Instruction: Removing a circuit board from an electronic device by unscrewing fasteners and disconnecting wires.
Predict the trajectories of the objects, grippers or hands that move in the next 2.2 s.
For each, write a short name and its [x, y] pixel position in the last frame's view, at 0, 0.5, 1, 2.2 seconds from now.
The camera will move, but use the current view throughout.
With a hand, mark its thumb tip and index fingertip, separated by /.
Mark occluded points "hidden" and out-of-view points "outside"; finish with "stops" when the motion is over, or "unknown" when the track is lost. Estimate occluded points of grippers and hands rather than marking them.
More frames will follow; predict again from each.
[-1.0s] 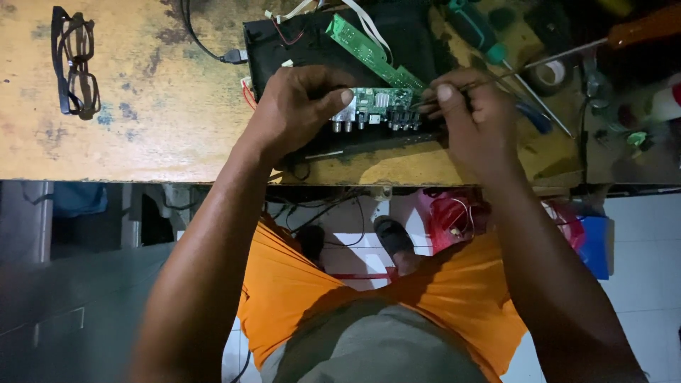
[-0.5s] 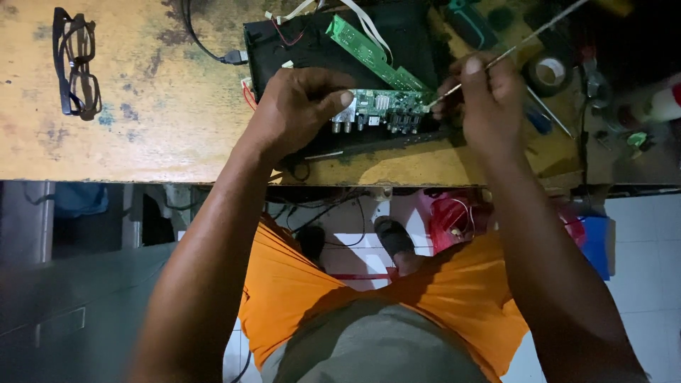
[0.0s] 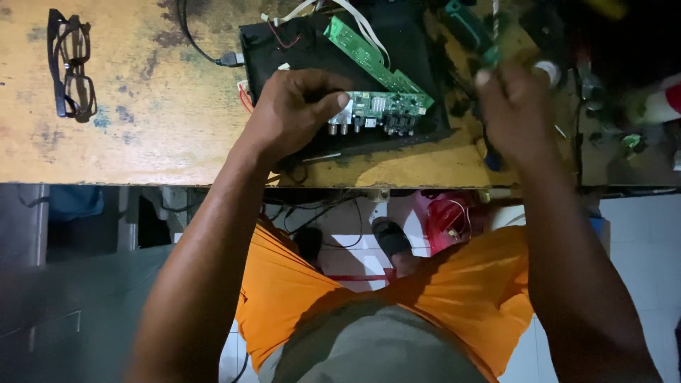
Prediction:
long orange-handled screwdriver: [496, 27] [414, 48] [413, 47] [568, 60]
left hand: [347, 96]/[349, 90] [342, 95]/[348, 94] [347, 89]/[349, 97] [339, 115]/[350, 99]
right hand: [483, 73]/[491, 92] [430, 104]/[429, 98] [433, 95]/[431, 98] [469, 85]/[475, 106]

